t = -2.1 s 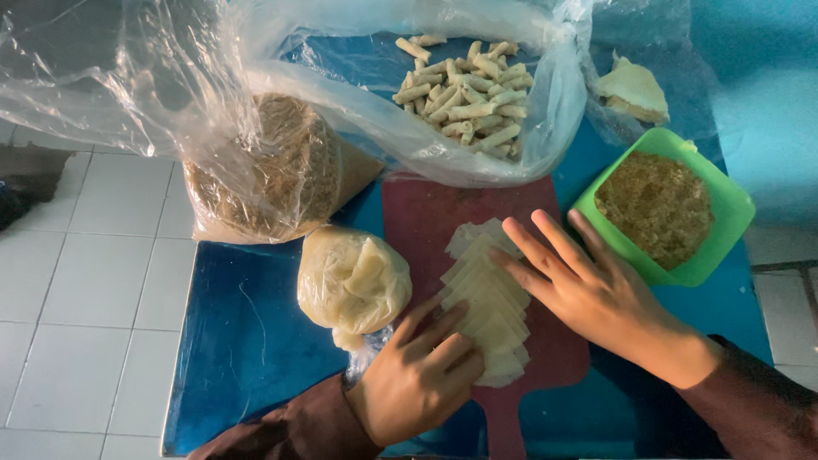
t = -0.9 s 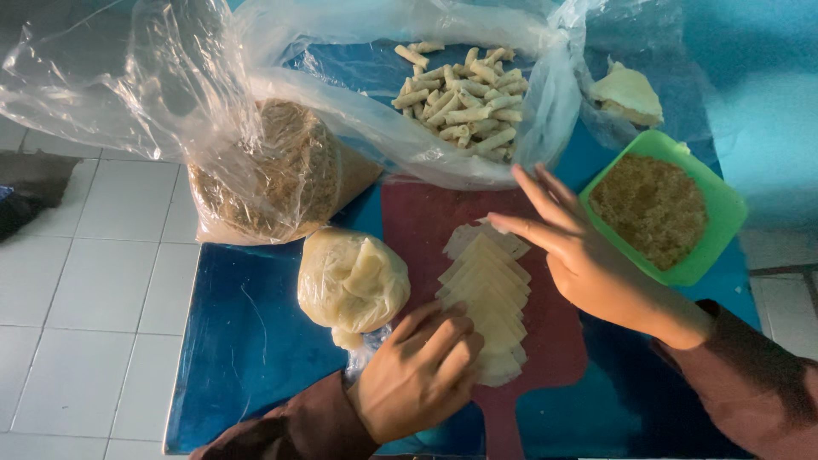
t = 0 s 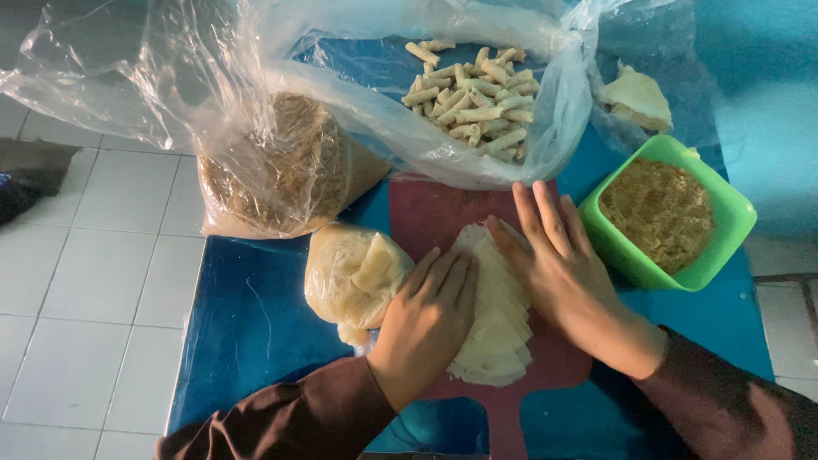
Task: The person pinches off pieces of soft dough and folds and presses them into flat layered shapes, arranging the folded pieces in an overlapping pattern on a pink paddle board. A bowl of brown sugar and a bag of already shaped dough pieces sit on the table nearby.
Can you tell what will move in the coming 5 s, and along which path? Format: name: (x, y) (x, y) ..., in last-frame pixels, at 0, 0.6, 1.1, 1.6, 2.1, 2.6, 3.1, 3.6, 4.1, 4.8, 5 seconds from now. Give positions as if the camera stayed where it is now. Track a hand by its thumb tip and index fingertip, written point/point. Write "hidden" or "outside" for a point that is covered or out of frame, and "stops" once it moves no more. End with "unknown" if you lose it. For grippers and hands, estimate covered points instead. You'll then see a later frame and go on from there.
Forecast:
left hand: (462, 307)/(469, 258) (466, 306)/(472, 255) (466, 305)/(472, 259) (463, 299)/(473, 258) (462, 346)/(479, 311) (374, 283)/(362, 254) (363, 274)/(363, 256) (363, 267)/(361, 256) (367, 286)/(367, 267) (448, 367)/(467, 337) (452, 379)/(469, 344)
right hand: (520, 260)/(490, 219) (549, 251)/(495, 225) (557, 224)/(496, 194) (622, 252)/(560, 213) (549, 282)/(476, 253) (465, 272)/(391, 257) (451, 266)/(381, 245) (489, 205)/(408, 214) (678, 220)/(675, 183) (518, 398)/(487, 325) (498, 405)/(478, 327)

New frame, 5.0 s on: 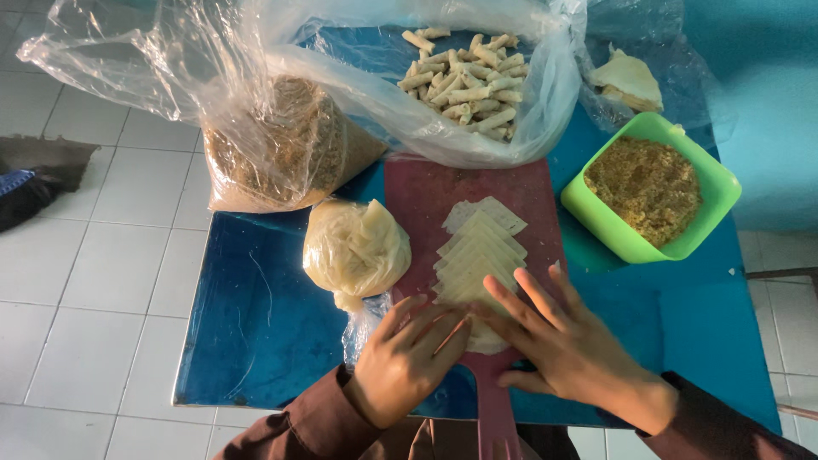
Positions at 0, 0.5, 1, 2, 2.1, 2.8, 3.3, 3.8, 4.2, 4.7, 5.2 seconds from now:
left hand: (447, 356)/(464, 322) (444, 355)/(463, 323) (435, 346)/(450, 308) (448, 336)/(444, 318) (455, 333)/(446, 316) (455, 328)/(450, 303) (453, 332)/(444, 310) (450, 337)/(457, 317) (469, 343)/(466, 325) (463, 352)/(475, 332) (469, 353)/(479, 329)
right hand: (494, 383)/(474, 307) (529, 368)/(500, 319) (681, 220)/(679, 187) (648, 208)/(652, 199) (649, 202)/(653, 193) (480, 334)/(470, 316) (494, 341)/(472, 319) (489, 343)/(496, 325) (511, 342)/(514, 327) (511, 353)/(519, 336) (502, 344)/(499, 330)

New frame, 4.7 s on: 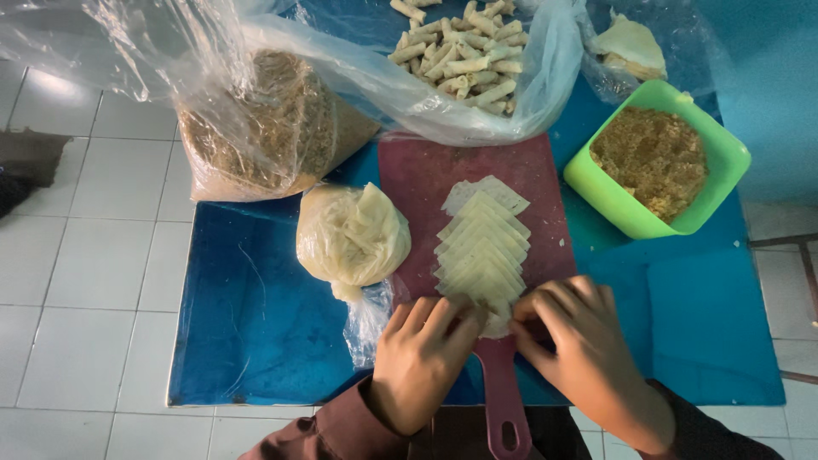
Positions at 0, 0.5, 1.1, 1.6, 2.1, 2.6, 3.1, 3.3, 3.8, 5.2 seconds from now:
thin pale dough wrapper: (492, 314) (487, 315) (482, 315) (479, 314) (479, 311) (477, 309) (475, 308) (476, 306) (481, 300) (478, 285)
left hand: (465, 336)/(477, 315) (471, 336)/(481, 312) (462, 343)/(470, 318) (457, 337)/(463, 321) (473, 317)/(469, 303) (469, 311)/(468, 296) (461, 325)/(470, 302) (468, 313)/(465, 300) (464, 311)/(469, 292) (464, 311)/(466, 275)
right hand: (513, 334)/(521, 317) (504, 325)/(501, 312) (494, 333)/(487, 314) (475, 362)/(485, 308) (486, 319)/(488, 307) (486, 323)/(488, 303) (484, 330)/(485, 303) (487, 326)/(487, 304) (492, 314)/(492, 299) (506, 310)/(489, 279)

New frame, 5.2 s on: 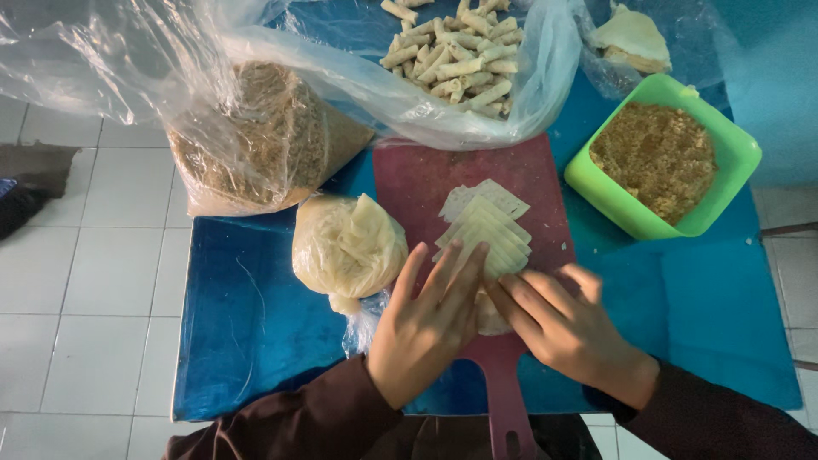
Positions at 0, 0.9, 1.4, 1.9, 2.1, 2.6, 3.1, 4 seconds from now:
thin pale dough wrapper: (482, 287) (504, 64) stops
left hand: (468, 315)/(469, 278) (461, 308)/(444, 290) (460, 320)/(448, 297) (455, 316)/(441, 309) (461, 312)/(445, 305) (457, 315)/(450, 293) (463, 315)/(460, 290) (467, 325)/(467, 296)
right hand: (511, 312)/(493, 281) (543, 80)/(536, 39) (659, 171)/(665, 152) (651, 179)/(658, 171) (661, 175)/(667, 167) (482, 315)/(479, 294) (505, 319)/(483, 303) (499, 332)/(489, 305)

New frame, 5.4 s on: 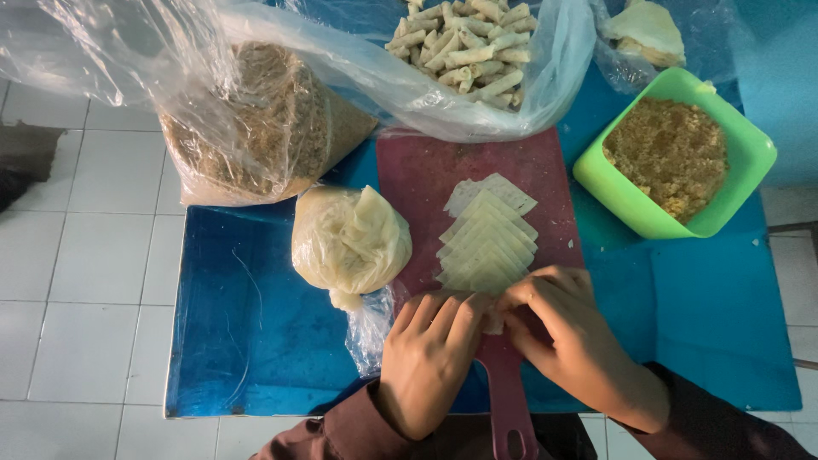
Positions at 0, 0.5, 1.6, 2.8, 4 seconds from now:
left hand: (473, 331)/(478, 295) (476, 328)/(477, 292) (467, 321)/(469, 306) (459, 321)/(475, 297) (463, 313)/(477, 288)
right hand: (507, 324)/(503, 307) (506, 325)/(498, 306) (486, 349)/(492, 309) (499, 323)/(489, 301) (500, 311)/(498, 292)

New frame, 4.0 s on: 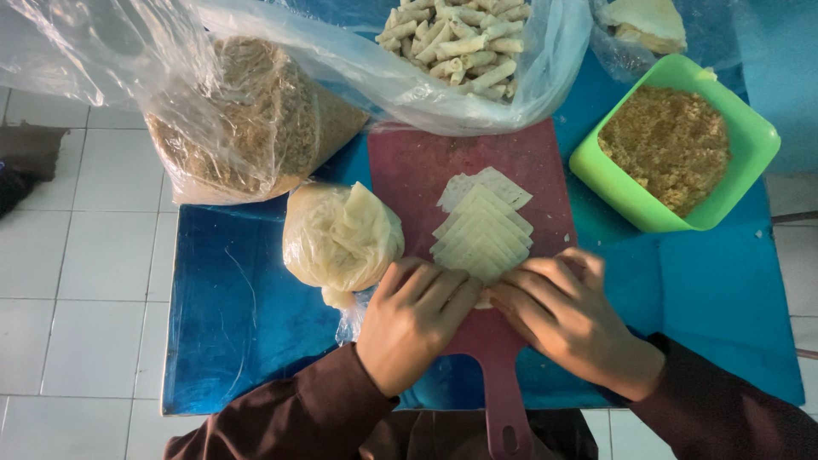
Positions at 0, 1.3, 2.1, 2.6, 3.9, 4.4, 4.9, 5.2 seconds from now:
thin pale dough wrapper: (483, 296) (480, 254) hidden hidden hidden hidden hidden hidden
left hand: (460, 308)/(474, 283) (462, 284)/(455, 263) (464, 293)/(456, 265) (469, 289)/(456, 271) (464, 285)/(458, 262) (470, 284)/(458, 275) (457, 302)/(458, 266) (455, 309)/(464, 283)
right hand: (498, 306)/(496, 287) (502, 268)/(498, 249) (673, 131)/(677, 115) (663, 154)/(669, 150) (498, 288)/(480, 273) (511, 284)/(485, 266) (498, 297)/(490, 274) (496, 293)/(491, 275)

